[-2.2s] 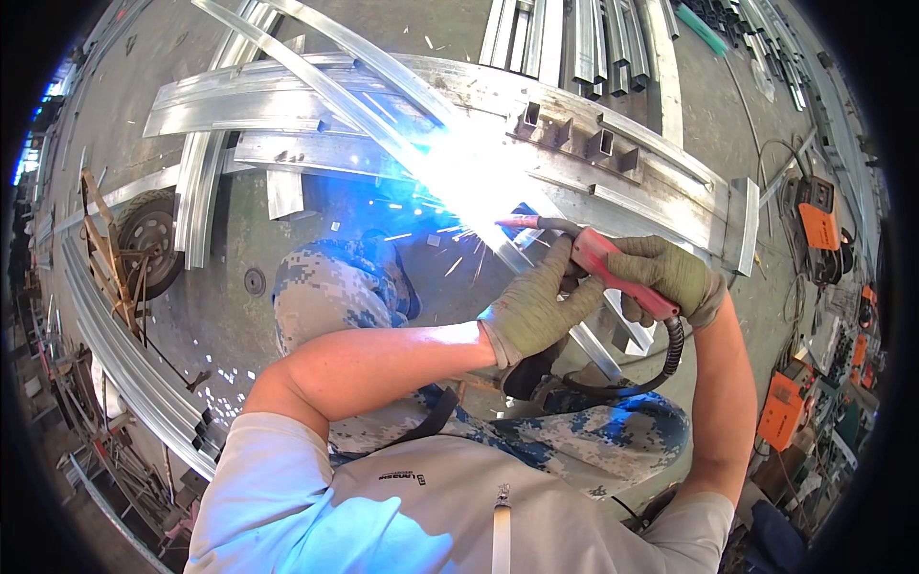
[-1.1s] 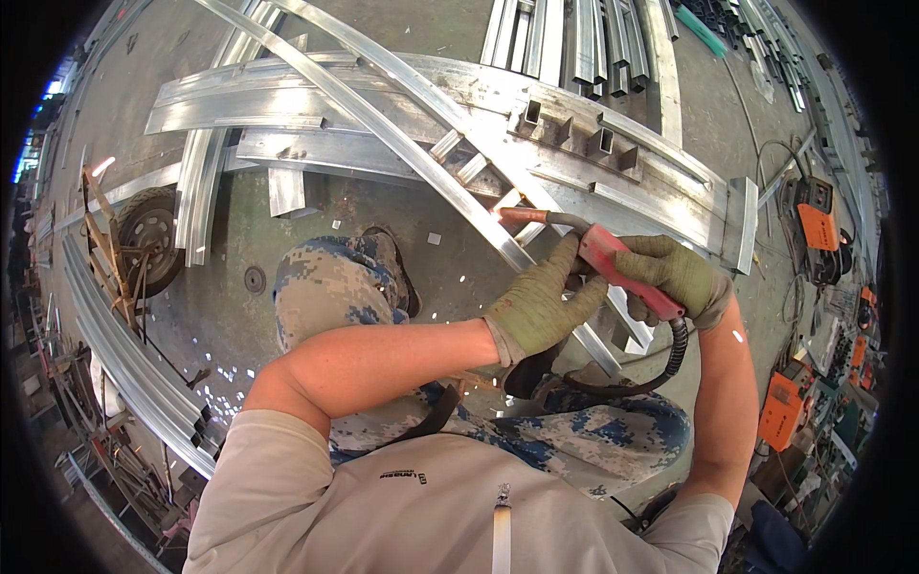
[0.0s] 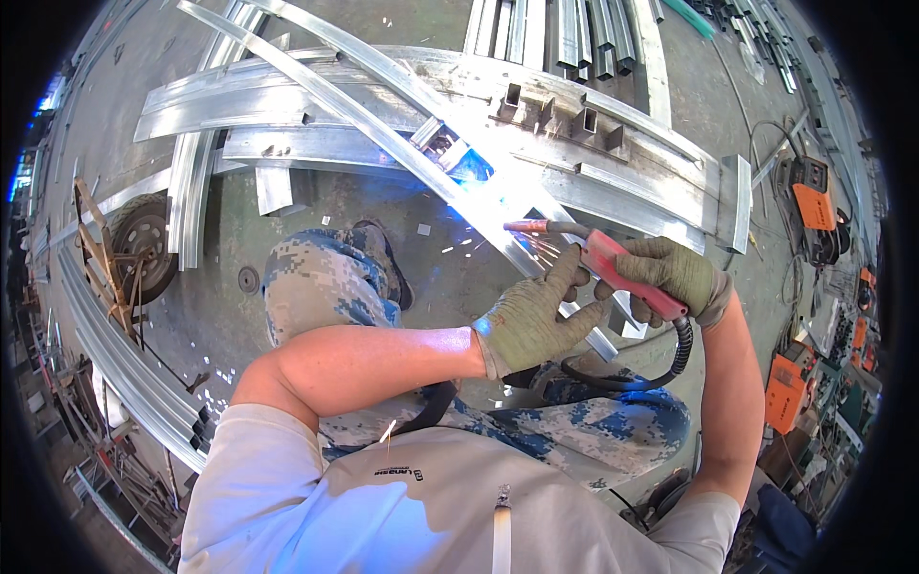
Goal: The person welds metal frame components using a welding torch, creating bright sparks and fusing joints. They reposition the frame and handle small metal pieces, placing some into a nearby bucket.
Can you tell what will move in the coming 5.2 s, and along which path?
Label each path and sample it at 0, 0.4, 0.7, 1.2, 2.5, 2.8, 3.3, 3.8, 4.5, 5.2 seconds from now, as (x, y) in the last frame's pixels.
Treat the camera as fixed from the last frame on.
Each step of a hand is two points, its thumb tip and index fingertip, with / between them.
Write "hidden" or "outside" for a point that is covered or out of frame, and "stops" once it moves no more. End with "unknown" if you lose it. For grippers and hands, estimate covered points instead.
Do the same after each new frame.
red welding torch: (606, 258) (606, 257) (608, 260) (609, 262) (584, 247) (534, 254) (469, 209) (477, 199) stops
left hand: (596, 312)/(586, 265) (593, 310)/(584, 271) (594, 312)/(586, 274) (594, 312)/(586, 276) (570, 258)/(573, 229) (519, 245)/(532, 244) (471, 205)/(485, 216) (480, 203)/(489, 213) (481, 201)/(492, 210) (487, 206)/(494, 213)
right hand: (619, 260)/(606, 272) (619, 260)/(604, 270) (621, 263)/(608, 274) (622, 267)/(609, 276) (587, 282)/(577, 248) (519, 290)/(537, 240) (464, 253)/(493, 204) (473, 242)/(495, 201) stops

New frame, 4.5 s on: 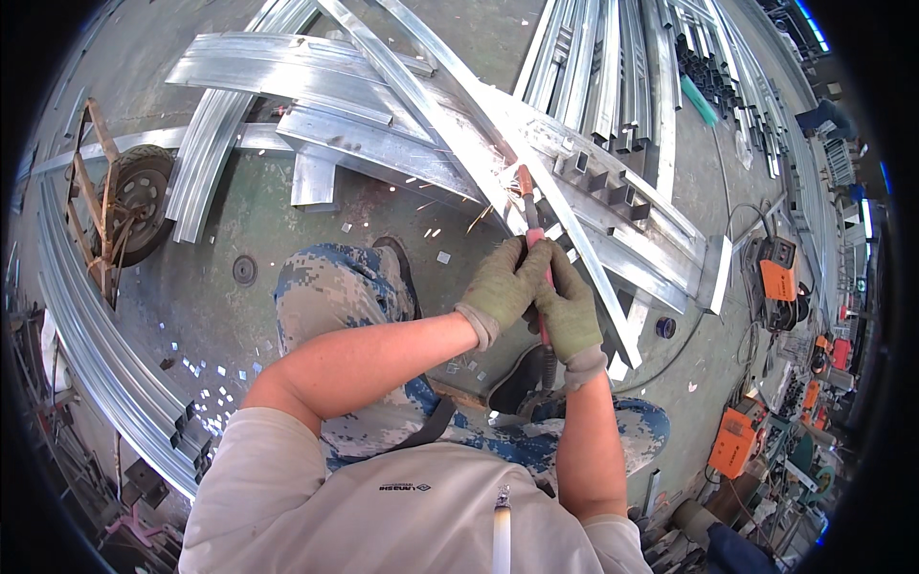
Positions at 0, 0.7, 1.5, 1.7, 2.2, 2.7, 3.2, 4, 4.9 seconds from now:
red welding torch: (536, 241) (538, 244) (537, 240) (536, 237) (539, 242) (535, 243) (548, 273) stops
left hand: (544, 244)/(540, 253) (547, 249)/(542, 255) (546, 246)/(543, 252) (547, 243)/(543, 251) (548, 248)/(543, 254) (544, 247)/(541, 255) (555, 279)/(552, 280) stops
right hand: (529, 274)/(542, 242) (533, 277)/(544, 246) (536, 276)/(544, 243) (533, 275)/(542, 242) (534, 278)/(544, 247) (530, 276)/(544, 247) (542, 304)/(559, 270) stops

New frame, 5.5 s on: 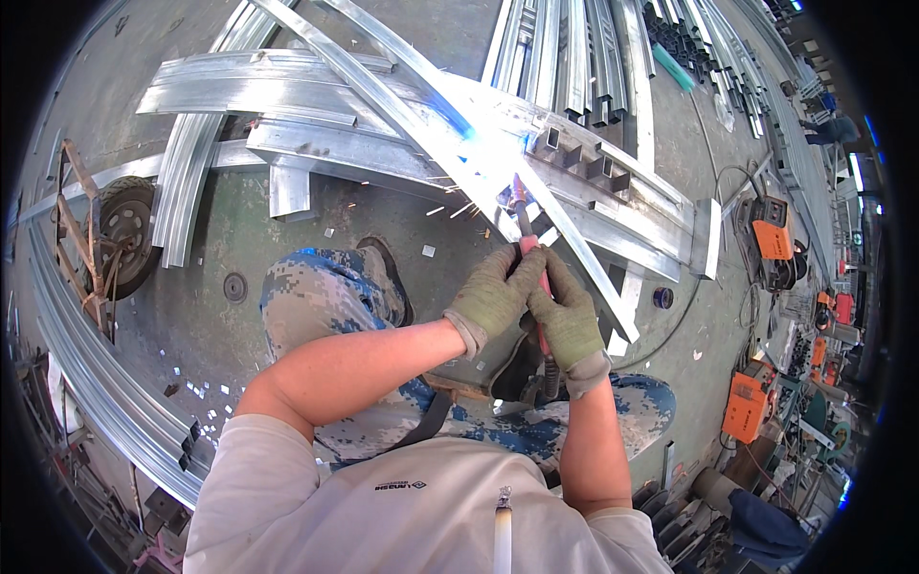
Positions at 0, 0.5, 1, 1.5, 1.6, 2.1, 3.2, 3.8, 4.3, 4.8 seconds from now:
red welding torch: (530, 248) (531, 251) (533, 252) (549, 269) (552, 278) (547, 279) (546, 276) (548, 279) stops
left hand: (538, 254)/(538, 260) (541, 258)/(541, 263) (541, 257)/(540, 264) (557, 277)/(553, 281) (560, 287)/(556, 290) (556, 287)/(551, 290) (553, 285)/(549, 289) (555, 288)/(551, 289) stops
right hand: (528, 280)/(536, 251) (531, 284)/(538, 254) (531, 285)/(539, 254) (542, 304)/(550, 272) (547, 314)/(553, 283) (544, 316)/(552, 281) (541, 314)/(550, 281) (543, 316)/(552, 286) stops

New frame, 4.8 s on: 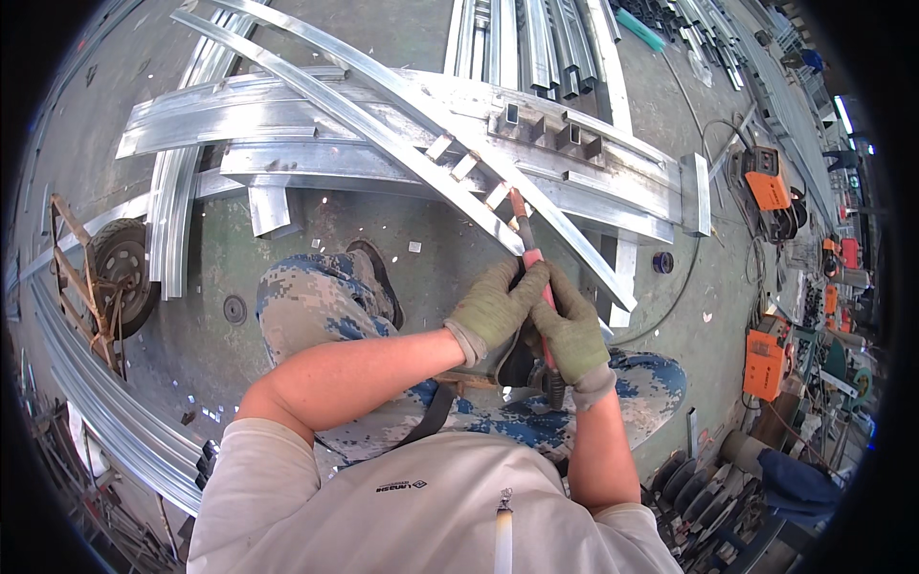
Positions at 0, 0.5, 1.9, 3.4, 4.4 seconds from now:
red welding torch: (533, 261) (544, 274) (539, 278) (544, 280) (627, 292)
left hand: (542, 268)/(538, 273) (553, 281)/(549, 287) (550, 284)/(547, 290) unknown
right hand: (531, 298)/(538, 266) (540, 310)/(552, 277) (536, 314)/(548, 284) (540, 315)/(551, 283) (606, 313)/(620, 280)

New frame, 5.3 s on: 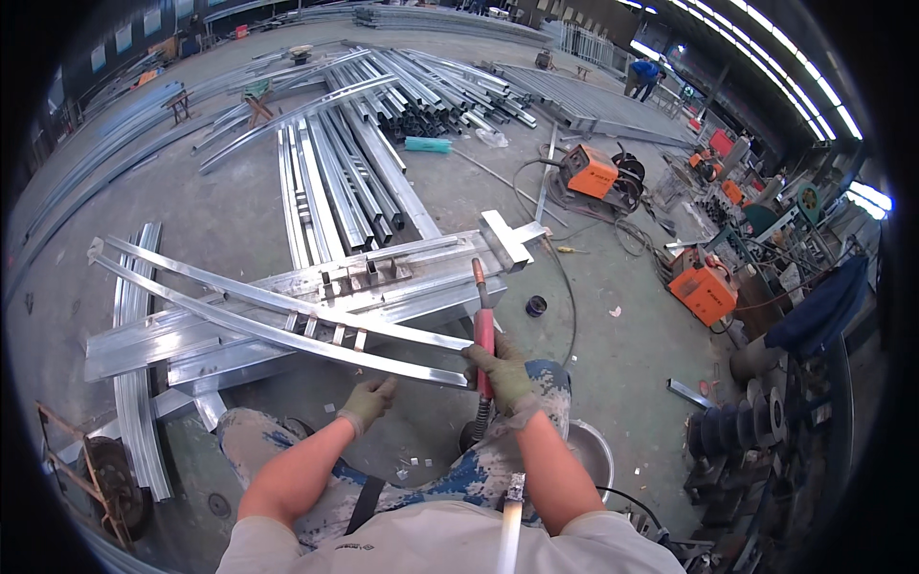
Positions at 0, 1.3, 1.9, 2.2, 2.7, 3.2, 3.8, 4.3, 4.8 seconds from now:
red welding torch: (484, 333) (488, 341) (486, 341) (475, 345) (471, 347) (474, 346) (470, 350) (474, 341) (463, 348)
ladder-like metal frame: (273, 313) (270, 320) (271, 330) (273, 325) (259, 322) (275, 314) (281, 311) (300, 305) (298, 304)
left hand: (395, 378)/(396, 391) (407, 365)/(406, 371) (408, 385)/(404, 390) (410, 384)/(408, 388) (415, 385)/(410, 386) (414, 389)/(409, 388) (412, 384)/(405, 383) (424, 352)/(408, 360) (424, 345)/(411, 356)
right hand: (470, 349)/(476, 328) (474, 352)/(474, 347) (470, 354)/(472, 349) (459, 359)/(462, 352) (459, 358)/(460, 354) (459, 355)/(459, 355) (460, 348)/(458, 354) (457, 362)/(459, 351) (446, 366)/(458, 345)

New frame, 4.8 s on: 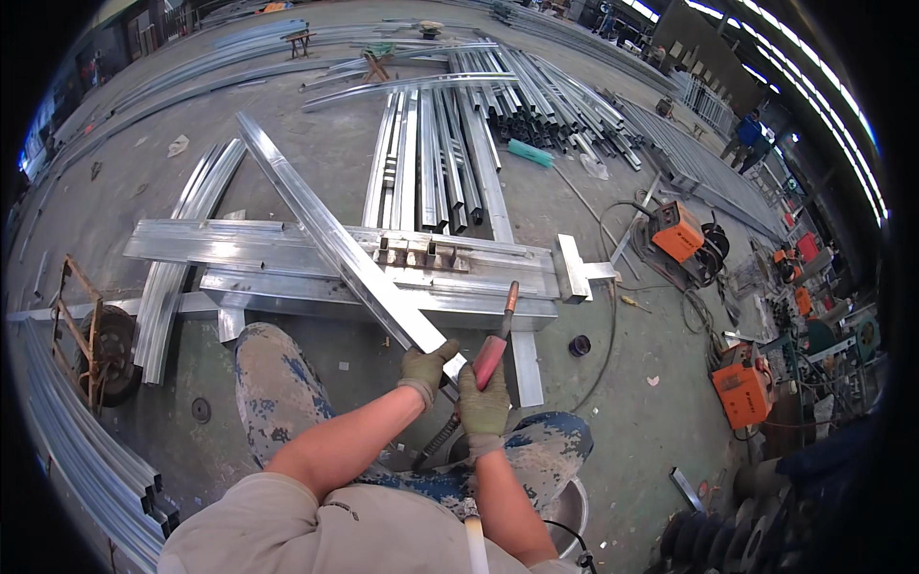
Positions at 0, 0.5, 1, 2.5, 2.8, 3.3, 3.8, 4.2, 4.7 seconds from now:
red welding torch: (490, 357) (496, 349) (500, 352) (485, 354) (488, 349) (502, 352) (498, 355) (485, 367) (420, 313)
left hand: (454, 341)/(439, 347) (453, 343)/(446, 350) (440, 370)/(443, 371) (436, 375)/(431, 379) (439, 382)/(422, 377) (444, 370)/(418, 381) (458, 372)/(427, 388) (463, 377)/(465, 392) (436, 348)/(459, 350)
right hand: (466, 368)/(487, 353) (473, 360)/(492, 343) (478, 361)/(494, 349) (465, 364)/(474, 359) (473, 361)/(480, 359) (483, 362)/(485, 358) (481, 365)/(483, 358) (470, 378)/(467, 369) (408, 332)/(411, 306)

